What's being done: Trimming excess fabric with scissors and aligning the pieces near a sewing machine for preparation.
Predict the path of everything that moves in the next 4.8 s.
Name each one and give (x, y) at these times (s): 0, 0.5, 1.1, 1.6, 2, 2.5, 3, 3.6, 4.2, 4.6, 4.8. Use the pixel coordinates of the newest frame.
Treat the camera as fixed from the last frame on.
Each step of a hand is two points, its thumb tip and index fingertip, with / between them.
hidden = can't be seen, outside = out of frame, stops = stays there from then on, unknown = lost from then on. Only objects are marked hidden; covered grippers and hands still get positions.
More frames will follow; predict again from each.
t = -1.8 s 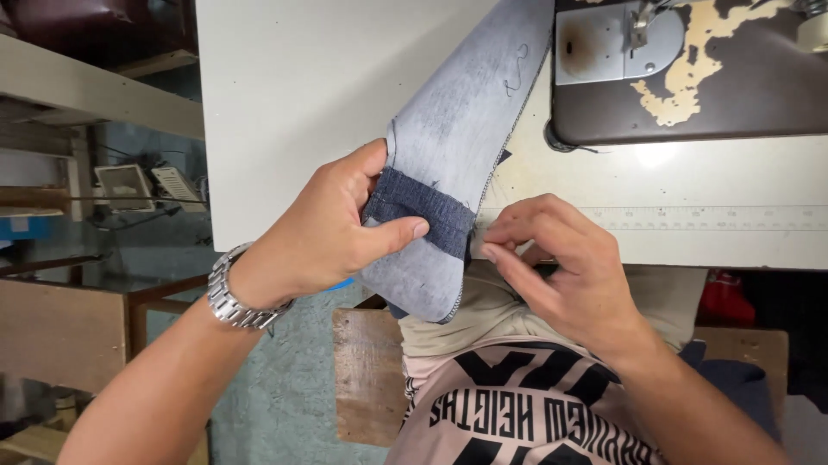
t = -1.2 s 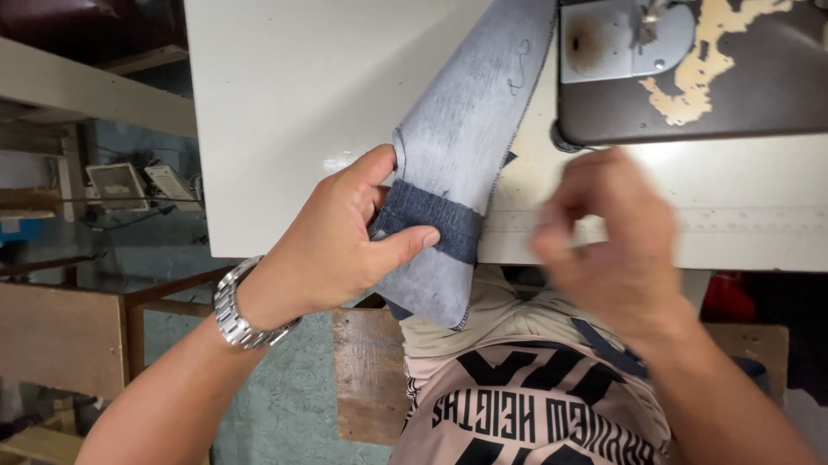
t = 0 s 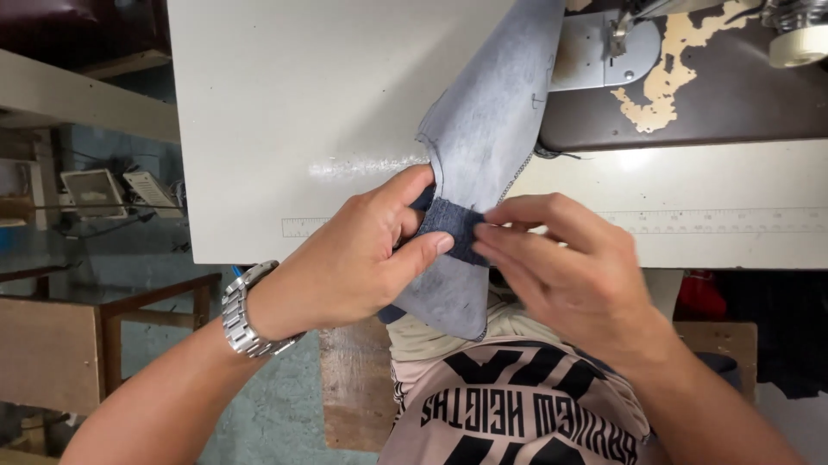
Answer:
blue denim garment piece with gray lining: (476, 168) (438, 151) (362, 144) (377, 187) (369, 180) (358, 184) (363, 171) (366, 171) (367, 168) (343, 166) (349, 166)
left hand: (449, 238)/(428, 226) (404, 233)/(414, 160) (344, 237)/(378, 188) (445, 265)/(426, 228) (430, 261)/(424, 234) (401, 246)/(407, 241) (462, 216)/(424, 124) (472, 225)/(413, 111) (473, 227)/(408, 110) (468, 250)/(415, 119) (470, 243)/(410, 116)
right hand: (488, 246)/(488, 234) (631, 206)/(630, 229) (530, 293)/(562, 243) (460, 180)/(459, 168) (452, 204)/(448, 202) (715, 304)/(753, 344) (469, 150)/(473, 149) (474, 162)/(477, 166) (475, 148)/(479, 140) (508, 187)/(505, 186) (491, 172)/(492, 152)

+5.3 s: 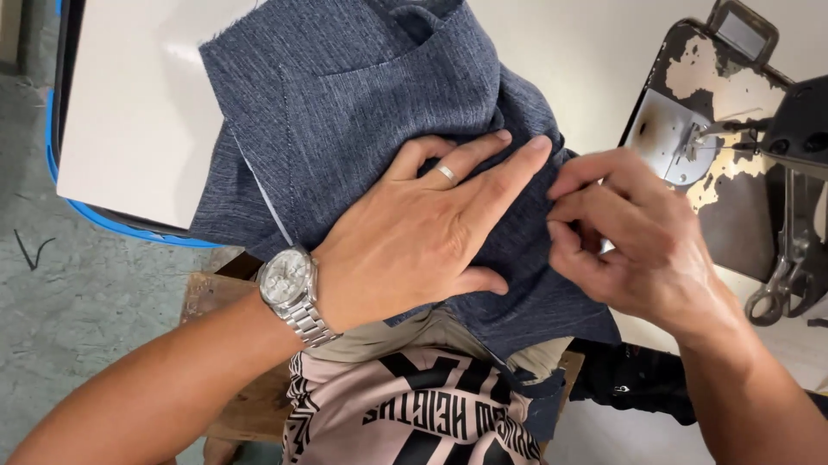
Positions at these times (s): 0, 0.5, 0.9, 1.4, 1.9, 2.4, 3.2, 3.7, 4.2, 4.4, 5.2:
blue denim garment piece with gray lining: (401, 161) (418, 159) (413, 167) (419, 182) (426, 202) (449, 217) (492, 242) (452, 220) outside outside (533, 360)
left hand: (500, 292)/(542, 146) (500, 290)/(535, 149) (499, 293)/(537, 144) (493, 302)/(536, 162) (574, 206)/(607, 82) (608, 230)/(633, 96) (584, 187)/(627, 53) (485, 327)/(582, 266) unknown
right hand: (552, 219)/(557, 227) (598, 260)/(621, 256) (549, 231)/(555, 241) (593, 281)/(607, 272) (584, 240)/(582, 246) (607, 296)/(626, 270) (656, 310)/(652, 320) (600, 348)/(600, 332) outside outside (576, 358)/(557, 355)

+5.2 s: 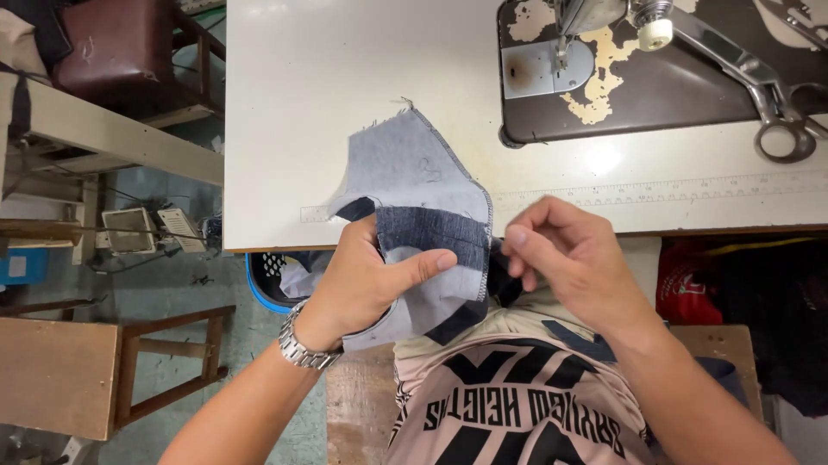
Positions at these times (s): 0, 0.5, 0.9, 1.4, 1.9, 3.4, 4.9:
blue denim garment piece with gray lining: (417, 226) (427, 220) (428, 207) (428, 204) (450, 204) (391, 228) (508, 359)
left hand: (452, 252)/(442, 236) (448, 252)/(438, 245) (439, 245)/(430, 236) (469, 257)/(446, 236) (480, 255)/(456, 239) (330, 170)/(307, 142) (453, 309)/(373, 294)
right hand: (506, 240)/(505, 249) (529, 264)/(527, 268) (577, 275)/(576, 296) (513, 261)/(510, 269) (517, 252)/(524, 250) (489, 230)/(511, 189) outside

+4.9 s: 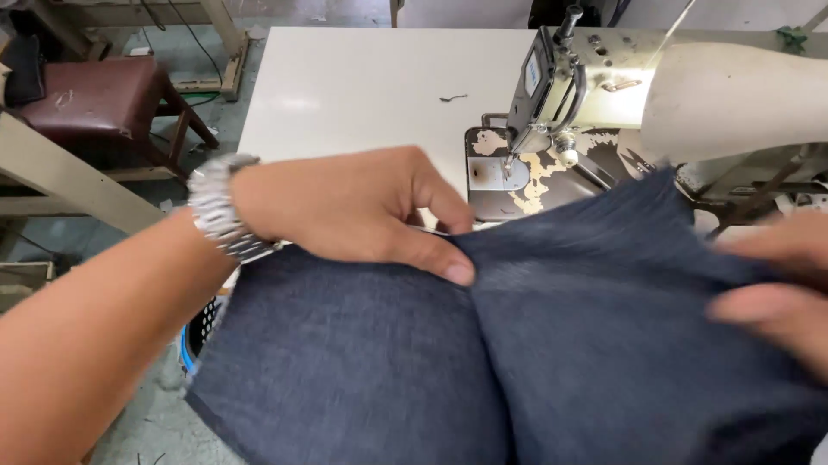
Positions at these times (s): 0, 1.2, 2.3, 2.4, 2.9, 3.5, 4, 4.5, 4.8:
blue denim garment piece with gray lining: (492, 349) (510, 247) (514, 239) (513, 236) (512, 235) (498, 221) (492, 225) (495, 222) (495, 219)
left hand: (473, 276)/(412, 271) (502, 235)/(502, 203) (503, 243)/(507, 199) (503, 242)/(507, 200) (496, 247)/(505, 203) (496, 241)/(506, 205) (500, 237)/(511, 205) (499, 236)/(508, 204) (504, 225)/(510, 201)
right hand: (727, 302)/(708, 258) (502, 242)/(501, 203) (527, 246)/(523, 194) (526, 244)/(524, 193) (520, 224)/(508, 190) (517, 228)/(509, 190) (528, 243)/(509, 205) (523, 241)/(505, 206) (523, 243)/(504, 215)

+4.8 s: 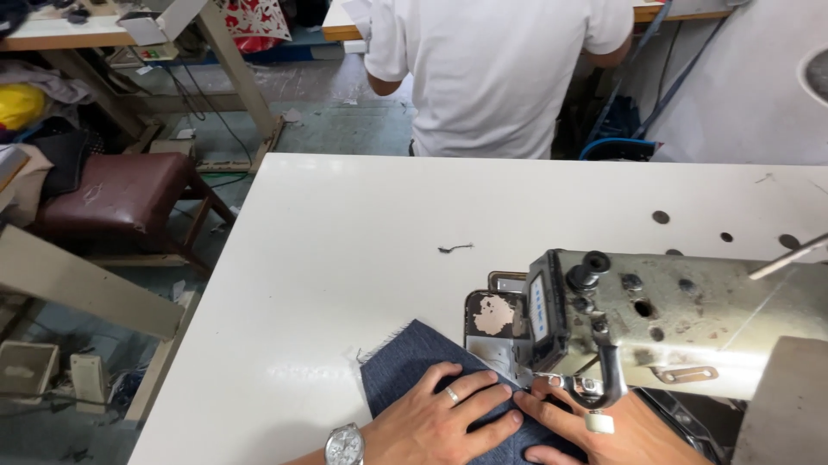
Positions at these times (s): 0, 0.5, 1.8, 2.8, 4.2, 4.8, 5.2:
blue denim garment piece with gray lining: (498, 420) (499, 422) (497, 423) (495, 422) (495, 434) stops
left hand: (504, 461)/(516, 415) outside/(514, 414) outside/(515, 414) outside/(515, 415) stops

